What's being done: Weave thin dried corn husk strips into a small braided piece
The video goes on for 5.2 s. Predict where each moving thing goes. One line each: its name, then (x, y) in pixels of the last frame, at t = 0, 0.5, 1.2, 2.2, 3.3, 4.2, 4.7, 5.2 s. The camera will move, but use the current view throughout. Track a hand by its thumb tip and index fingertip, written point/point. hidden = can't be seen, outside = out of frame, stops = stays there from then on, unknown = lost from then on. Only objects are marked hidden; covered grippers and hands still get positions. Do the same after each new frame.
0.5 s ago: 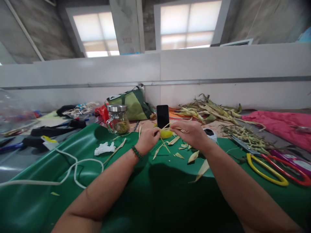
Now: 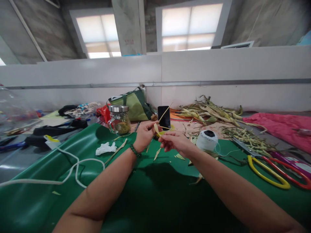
braided corn husk strips: (157, 128) (162, 130) (160, 134) (163, 131) (163, 130) (165, 135) stops
left hand: (160, 126)/(161, 123) (167, 131)/(166, 134) (168, 138)/(168, 137) (166, 133)/(165, 133) (167, 131)/(163, 139) (168, 138)/(167, 139) stops
right hand: (161, 135)/(161, 140) (162, 132)/(163, 140) (155, 145)/(155, 149) (164, 134)/(163, 137) (169, 125)/(171, 130) (170, 140)/(172, 145) (170, 142)/(174, 147) (168, 139)/(174, 144)

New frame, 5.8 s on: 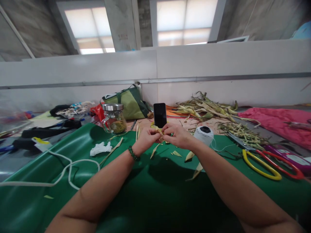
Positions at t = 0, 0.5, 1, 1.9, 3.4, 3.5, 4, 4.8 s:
braided corn husk strips: (159, 132) (160, 133) (169, 143) (171, 143) (154, 127) (153, 125) (160, 133) (153, 133)
left hand: (162, 136)/(161, 139) (161, 137)/(160, 143) (174, 149)/(171, 154) (176, 149)/(174, 153) (156, 126)/(157, 126) (155, 124)/(155, 125) (168, 138)/(167, 137) (160, 131)/(158, 132)
right hand: (162, 136)/(167, 143) (158, 135)/(159, 133) (159, 124)/(160, 128) (170, 117)/(172, 121) (159, 140)/(160, 145) (160, 143)/(162, 148) (161, 129)/(164, 133) (172, 137)/(178, 140)

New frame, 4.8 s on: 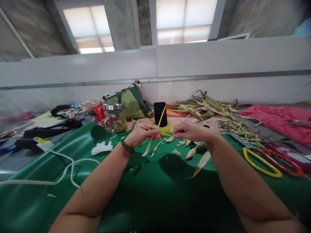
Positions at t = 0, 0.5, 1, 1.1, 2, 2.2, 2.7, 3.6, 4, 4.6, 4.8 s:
braided corn husk strips: (154, 131) (160, 133) (164, 128) (164, 124) (161, 129) (161, 130) (160, 129) (163, 132) (162, 132) (159, 133) (157, 132)
left hand: (161, 130)/(159, 131) (166, 137)/(163, 138) (145, 113)/(144, 119) (138, 109)/(144, 124) (166, 129)/(164, 133) (167, 132)/(163, 137) (165, 128)/(162, 135) (169, 141)/(167, 145) (170, 139)/(167, 141) (161, 125)/(160, 136) (163, 128)/(162, 134)
right hand: (173, 135)/(179, 139) (165, 130)/(168, 131) (167, 124)/(171, 130) (167, 118)/(169, 123) (162, 123)/(163, 129) (164, 120)/(168, 130) (163, 121)/(166, 133) (161, 130)/(164, 138) (162, 130)/(166, 135) (178, 111)/(180, 118) (190, 100)/(188, 120)

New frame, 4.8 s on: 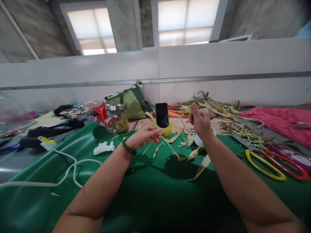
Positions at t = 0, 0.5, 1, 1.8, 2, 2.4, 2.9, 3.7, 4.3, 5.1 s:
braided corn husk strips: (159, 133) (157, 129) (156, 125) (157, 128) (157, 128) (160, 134) (158, 132) (160, 127) (164, 128) (161, 129)
left hand: (165, 129)/(164, 135) (163, 130)/(160, 132) (161, 125)/(161, 124) (155, 118)/(159, 127) (158, 121)/(160, 128) (165, 134)/(164, 137) (163, 130)/(161, 135) (156, 119)/(163, 121) (140, 112)/(147, 120) (166, 131)/(164, 135)
right hand: (192, 101)/(190, 121) (160, 138)/(168, 145) (157, 138)/(156, 138) (161, 130)/(168, 141) (167, 122)/(170, 132) (173, 115)/(175, 118) (171, 119)/(172, 119) (161, 128)/(162, 133) (168, 131)/(168, 137) (163, 131)/(169, 138)

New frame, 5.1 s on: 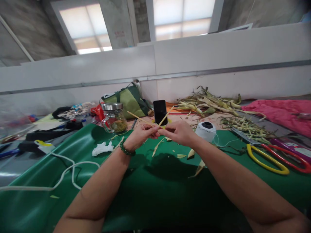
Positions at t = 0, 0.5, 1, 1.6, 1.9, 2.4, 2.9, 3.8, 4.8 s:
left hand: (163, 129)/(162, 133) (167, 135)/(165, 137) (168, 129)/(166, 139) (163, 129)/(164, 119) (160, 124)/(162, 122) (165, 132)/(165, 129) (164, 128)/(165, 129) (165, 130)/(165, 133) (167, 132)/(163, 137)
right hand: (160, 129)/(167, 136) (166, 118)/(171, 129) (162, 128)/(159, 130) (165, 127)/(164, 129) (163, 128)/(162, 130) (159, 130)/(158, 131) (164, 122)/(167, 126) (159, 127)/(160, 129) (158, 128)/(159, 132)

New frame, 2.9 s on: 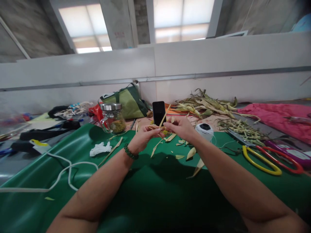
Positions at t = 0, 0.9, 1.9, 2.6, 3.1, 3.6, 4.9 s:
braided corn husk strips: (160, 127) (160, 127) (157, 129) (159, 132) (161, 136) (164, 138) (159, 126)
left hand: (164, 129)/(164, 130) (164, 131)/(164, 134) (166, 132)/(162, 138) (163, 136)/(162, 143) (164, 143)/(161, 148) (174, 145)/(174, 150) (162, 127)/(162, 130)
right hand: (163, 123)/(166, 127) (158, 128)/(159, 130) (158, 129)/(159, 132) (159, 131)/(159, 131) (159, 135)/(161, 138) (161, 134)/(163, 136) (167, 119)/(171, 123)

